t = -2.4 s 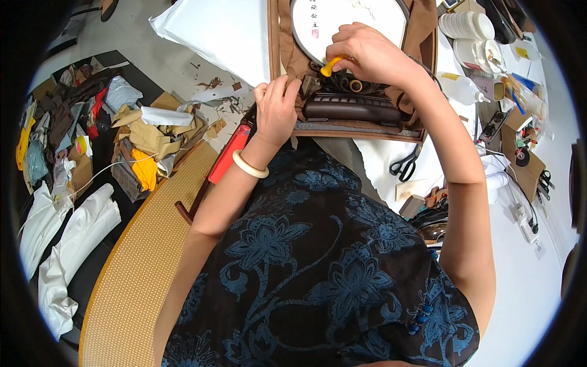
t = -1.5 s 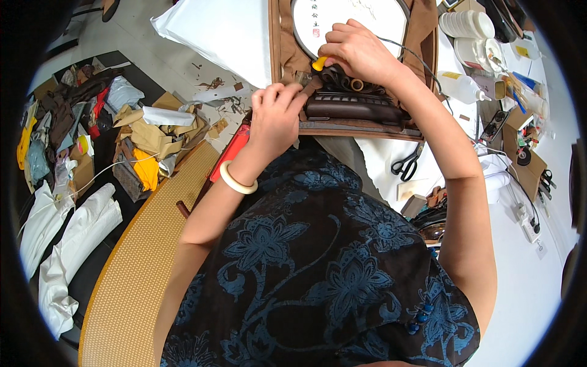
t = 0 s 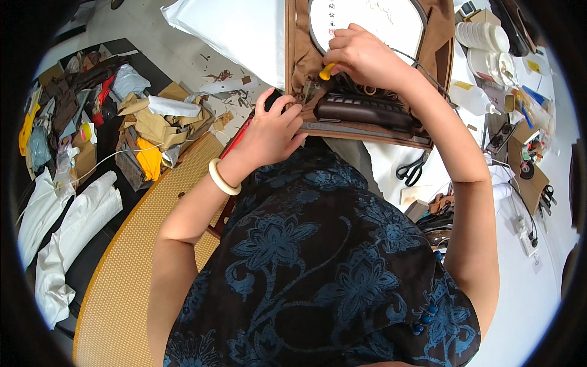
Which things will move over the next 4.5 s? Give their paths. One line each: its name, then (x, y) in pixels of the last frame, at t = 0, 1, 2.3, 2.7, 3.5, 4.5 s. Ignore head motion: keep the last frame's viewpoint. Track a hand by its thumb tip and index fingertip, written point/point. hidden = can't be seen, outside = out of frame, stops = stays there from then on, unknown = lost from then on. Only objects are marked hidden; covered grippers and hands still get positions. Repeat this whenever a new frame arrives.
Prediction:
yellow-handled mini iron: (326, 73) (336, 67) stops
brown lining fabric: (303, 73) (306, 74) (302, 78) (300, 94) (301, 78) (305, 63)
left hand: (302, 135)/(299, 121) (295, 123)/(305, 121) (290, 126)/(298, 119) (287, 146)/(293, 137) (295, 126)/(305, 116) (305, 106)/(314, 103)
right hand: (336, 69)/(328, 63) (344, 62)/(344, 56) (344, 70)/(343, 63) (347, 72)/(344, 63) (351, 70)/(350, 62) (352, 65)/(347, 54)

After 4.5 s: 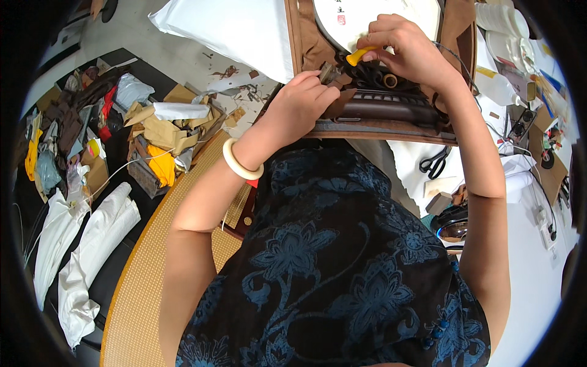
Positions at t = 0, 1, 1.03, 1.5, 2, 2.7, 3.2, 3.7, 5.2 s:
yellow-handled mini iron: (353, 59) (367, 55) (367, 56) (368, 56) (369, 60) (336, 72) (327, 75) (335, 73) (332, 74)
brown lining fabric: (315, 57) (326, 79) (326, 79) (325, 80) (325, 86) (316, 62) (314, 67) (316, 68) (313, 79)
left hand: (319, 104)/(329, 101) (319, 126)/(326, 121) (320, 127)/(326, 123) (340, 127)/(321, 120) (344, 143)/(315, 123) (344, 140)/(311, 125) (338, 136)/(314, 120) (334, 138)/(314, 123) (310, 127)/(324, 121)
right hand: (369, 56)/(361, 44) (385, 59)/(386, 50) (385, 59)/(386, 50) (384, 59)/(384, 49) (385, 59)/(384, 49) (345, 60)/(344, 60) (334, 66)/(334, 63) (341, 65)/(338, 60) (341, 60)/(337, 59)

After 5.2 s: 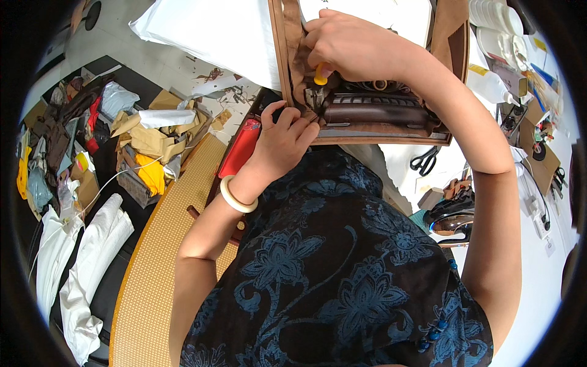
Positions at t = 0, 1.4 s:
yellow-handled mini iron: (320, 79) (496, 72)
left hand: (299, 134)/(313, 127) (281, 69)/(252, 50)
right hand: (329, 65)/(325, 64) (509, 98)/(512, 84)

